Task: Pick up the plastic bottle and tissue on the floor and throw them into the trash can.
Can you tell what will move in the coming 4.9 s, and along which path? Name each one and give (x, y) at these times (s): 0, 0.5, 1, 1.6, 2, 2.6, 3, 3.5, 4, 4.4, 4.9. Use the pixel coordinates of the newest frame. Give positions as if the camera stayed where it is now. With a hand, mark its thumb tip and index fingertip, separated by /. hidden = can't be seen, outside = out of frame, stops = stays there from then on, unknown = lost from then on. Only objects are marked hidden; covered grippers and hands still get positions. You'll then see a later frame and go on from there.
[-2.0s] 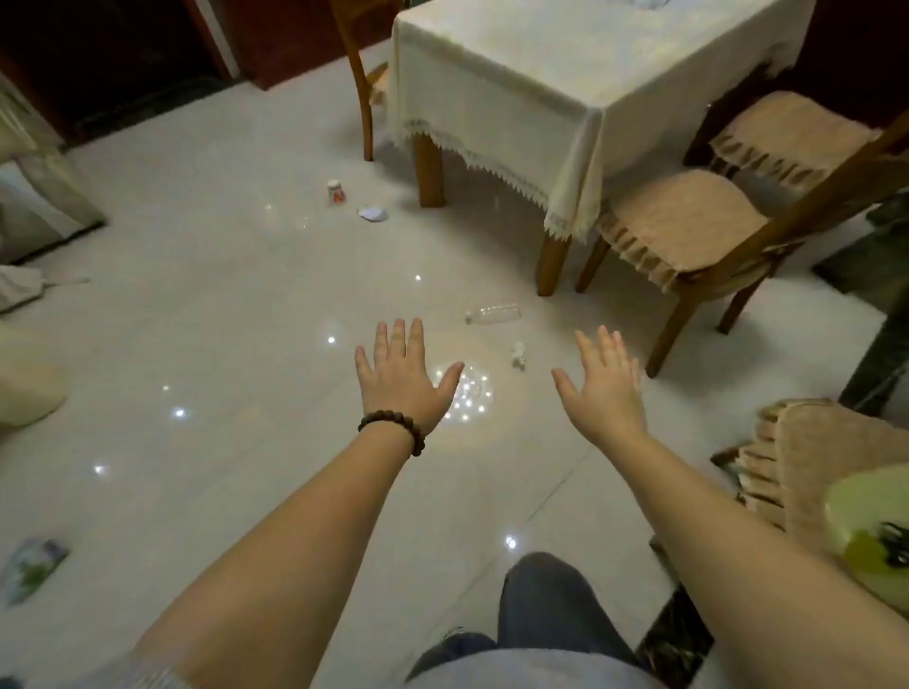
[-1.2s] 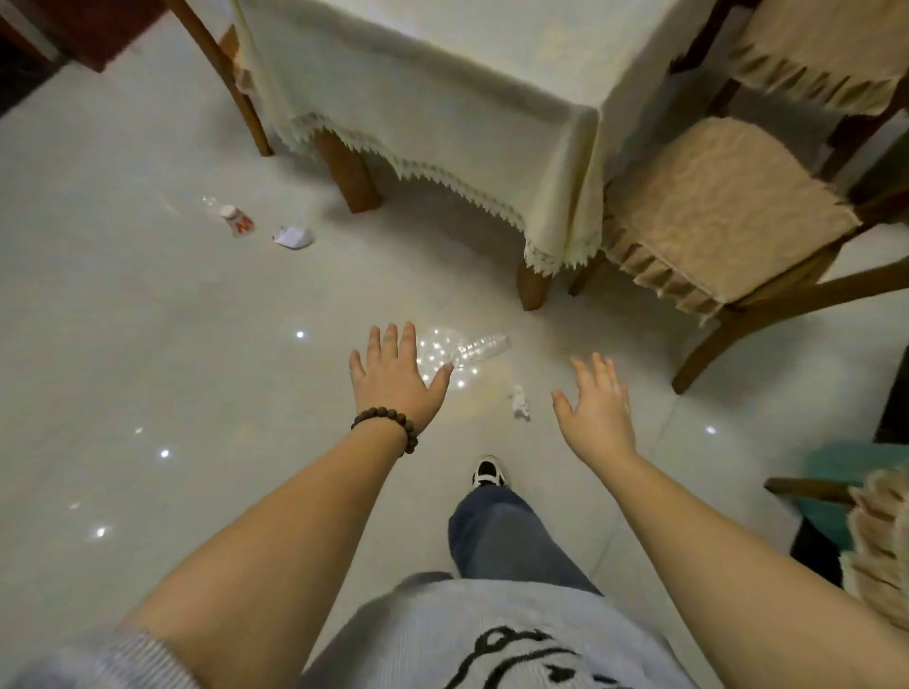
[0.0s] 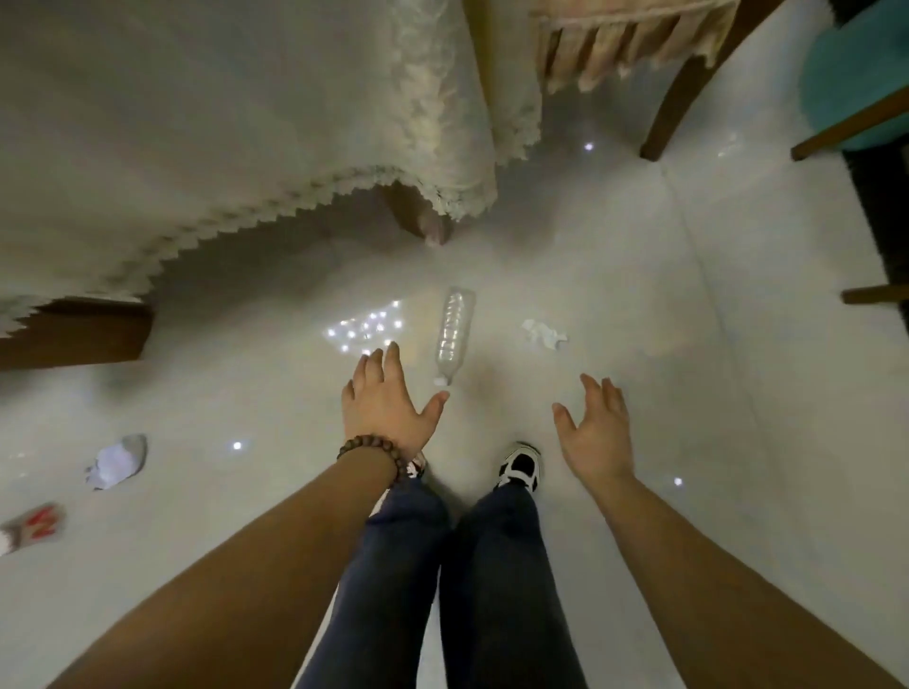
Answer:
clear plastic bottle: (453, 335) (453, 335) (462, 314) (386, 354) (21, 668) outside outside outside hidden hidden hidden
crumpled white tissue: (544, 334) (544, 334) (527, 329) (545, 333) (364, 524) outside outside outside outside outside hidden
left hand: (443, 385)/(388, 338) (474, 346)/(435, 321) (469, 342)/(442, 316) (416, 405)/(353, 362) outside outside outside outside unknown
right hand: (560, 402)/(588, 373) (534, 359)/(557, 334) (524, 334)/(530, 322) (534, 341)/(542, 318) (339, 579)/(332, 517) outside outside outside outside outside unknown

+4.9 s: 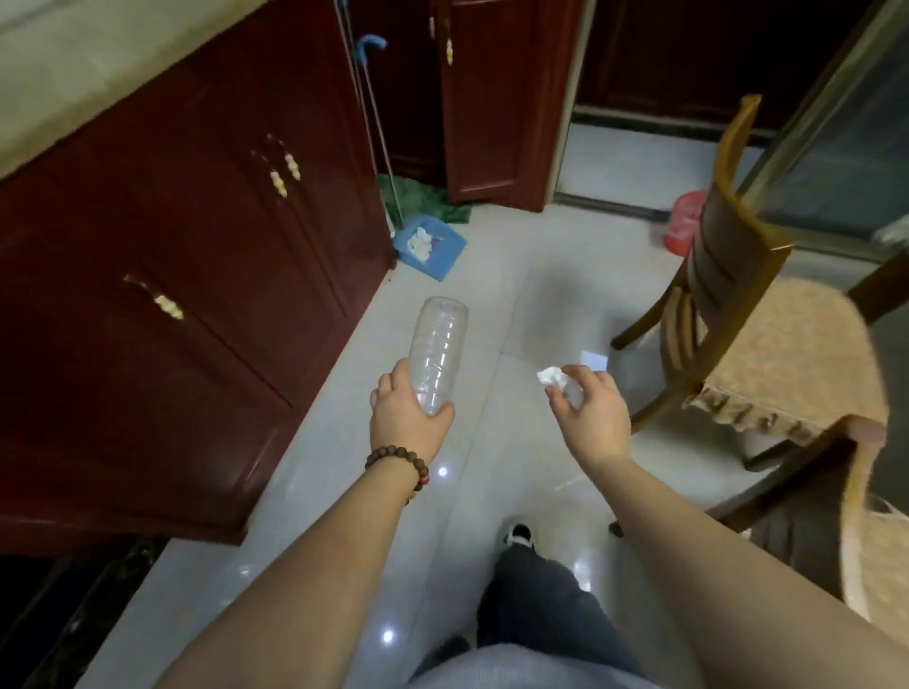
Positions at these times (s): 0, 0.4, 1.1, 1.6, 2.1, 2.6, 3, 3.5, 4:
clear plastic bottle: (436, 354) (529, 181) (621, 68) (694, 63) (724, 122) (720, 169) (721, 168) (721, 168) hidden
crumpled white tissue: (557, 381) (607, 211) (667, 100) (727, 84) (761, 121) (743, 163) (732, 166) (732, 150) hidden
left hand: (447, 400)/(411, 361) (534, 213)/(509, 189) (614, 88)/(606, 72) (679, 77)/(681, 64) (714, 127)/(708, 126) (720, 171)/(715, 171) (710, 159)/(709, 155) (722, 146)/(724, 142) (800, 61)/(814, 60)
right hand: (552, 386)/(561, 372) (604, 207)/(610, 205) (662, 103)/(669, 105) (722, 93)/(728, 98) (754, 130)/(757, 136) (735, 171)/(739, 174) (726, 171)/(732, 176) (727, 162)/(752, 172) (812, 67)/(838, 79)

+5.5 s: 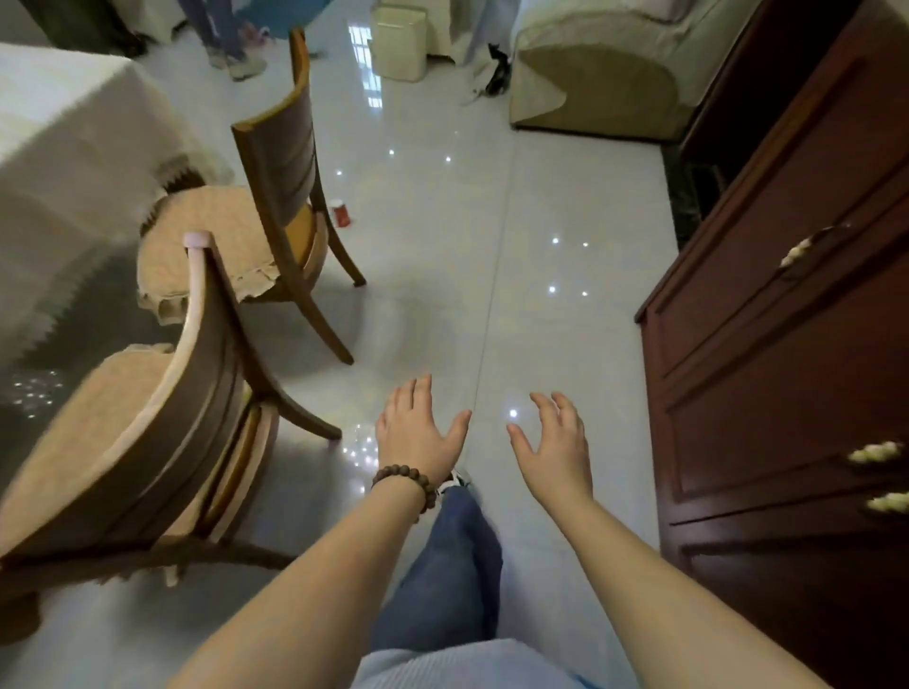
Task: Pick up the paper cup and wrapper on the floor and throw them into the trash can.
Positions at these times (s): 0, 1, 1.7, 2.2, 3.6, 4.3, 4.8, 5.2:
white and red paper cup: (339, 213) (339, 213) (339, 213) (339, 213) (335, 213) (327, 218) (313, 177) (291, 89)
crumpled white and red wrapper: hidden (296, 224) (296, 224) (296, 224) (296, 224) (300, 228) (288, 174) (266, 78)
left hand: (465, 405)/(424, 370) (470, 96)/(443, 93) (386, 57)/(363, 66) (297, 35)/(278, 48) (337, 203)/(329, 215) (330, 208)/(326, 219) (313, 166)/(312, 175) (288, 77)/(293, 86)
right hand: (514, 420)/(533, 391) (525, 99)/(529, 94) (419, 38)/(416, 35) (318, 13)/(310, 13) (302, 196)/(294, 203) (307, 226)/(299, 230) (286, 174)/(284, 176) (262, 76)/(261, 81)

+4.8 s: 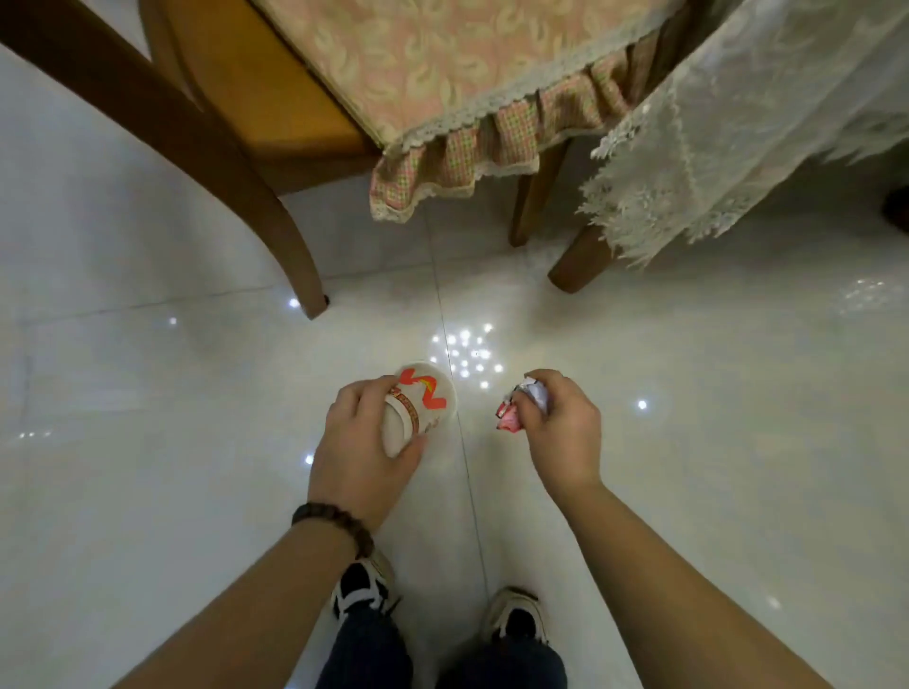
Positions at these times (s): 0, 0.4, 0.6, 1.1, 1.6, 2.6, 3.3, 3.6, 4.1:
white and red paper cup: (416, 402) (282, 449) hidden hidden hidden outside outside outside outside
crumpled white and red wrapper: (521, 403) (549, 427) hidden hidden hidden outside outside outside outside
left hand: (423, 436)/(398, 381) (287, 622)/(74, 406) unknown
right hand: (521, 392)/(520, 382) (578, 392)/(565, 336) unknown

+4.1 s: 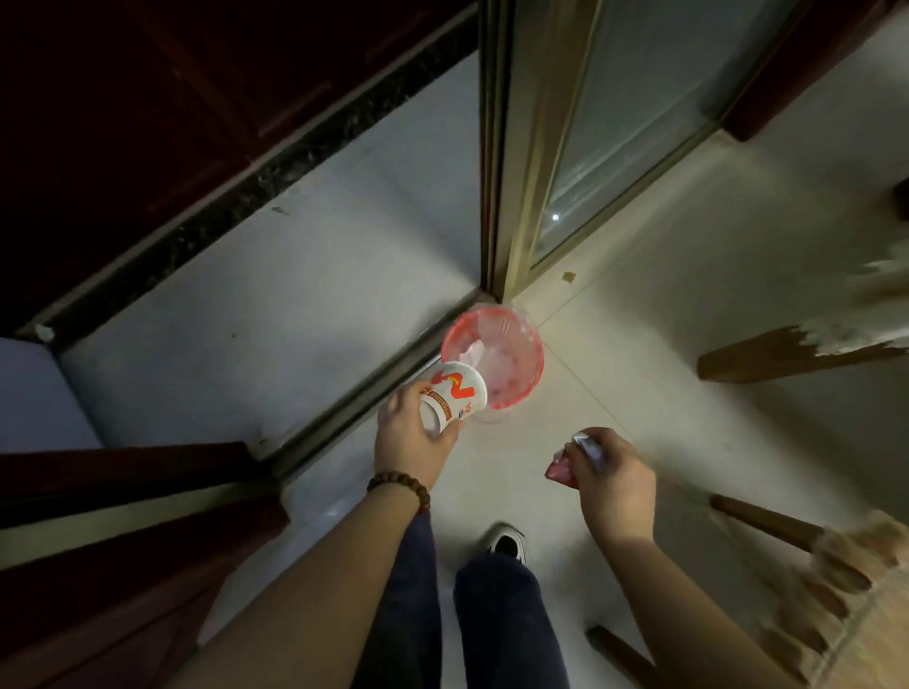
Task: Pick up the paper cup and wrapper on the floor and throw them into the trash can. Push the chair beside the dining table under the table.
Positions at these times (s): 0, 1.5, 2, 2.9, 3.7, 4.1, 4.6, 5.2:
white and red paper cup: (452, 395) (471, 346) stops
crumpled white and red wrapper: (574, 459) (509, 363) stops
left hand: (462, 421)/(431, 382) (483, 330)/(463, 295) (590, 343)/(598, 283) unknown
right hand: (576, 447)/(573, 445) (512, 343)/(543, 325) (643, 370)/(705, 349) outside unknown

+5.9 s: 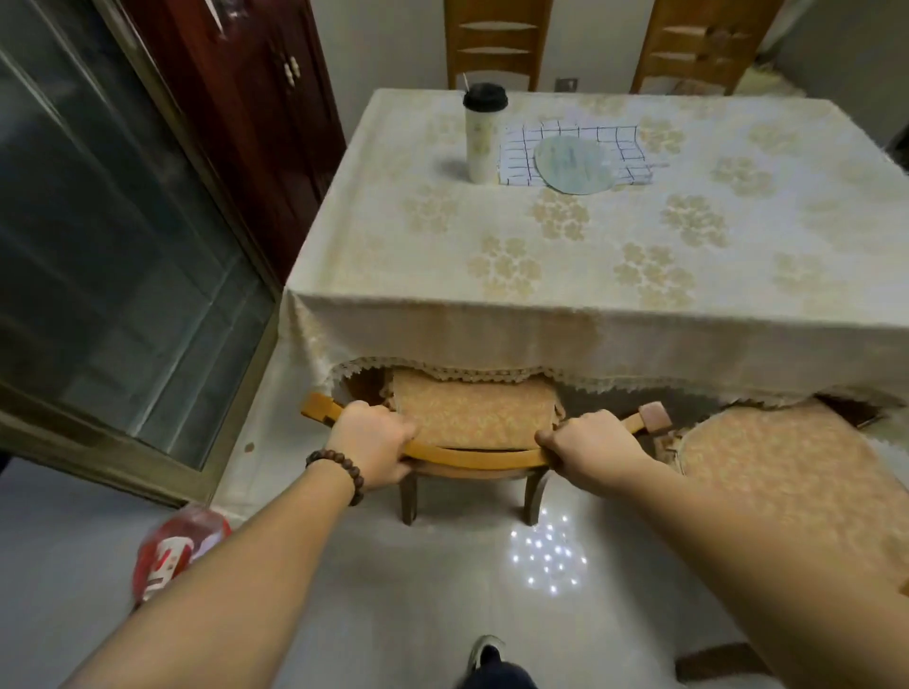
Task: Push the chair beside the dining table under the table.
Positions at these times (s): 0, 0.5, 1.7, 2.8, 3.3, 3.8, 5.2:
wooden chair with peach cushion: (476, 438) (469, 414) (474, 386) (460, 384) (467, 379) (478, 374) (478, 374)
left hand: (422, 453)/(410, 434) (421, 367)/(408, 355) (442, 315)/(404, 268) (415, 312)/(385, 256) (422, 315)/(387, 253) (446, 310)/(424, 254) outside
right hand: (553, 447)/(552, 449) (532, 363)/(529, 361) (478, 321)/(508, 291) (452, 321)/(486, 320) (460, 315)/(485, 271) (500, 304)/(525, 277) outside

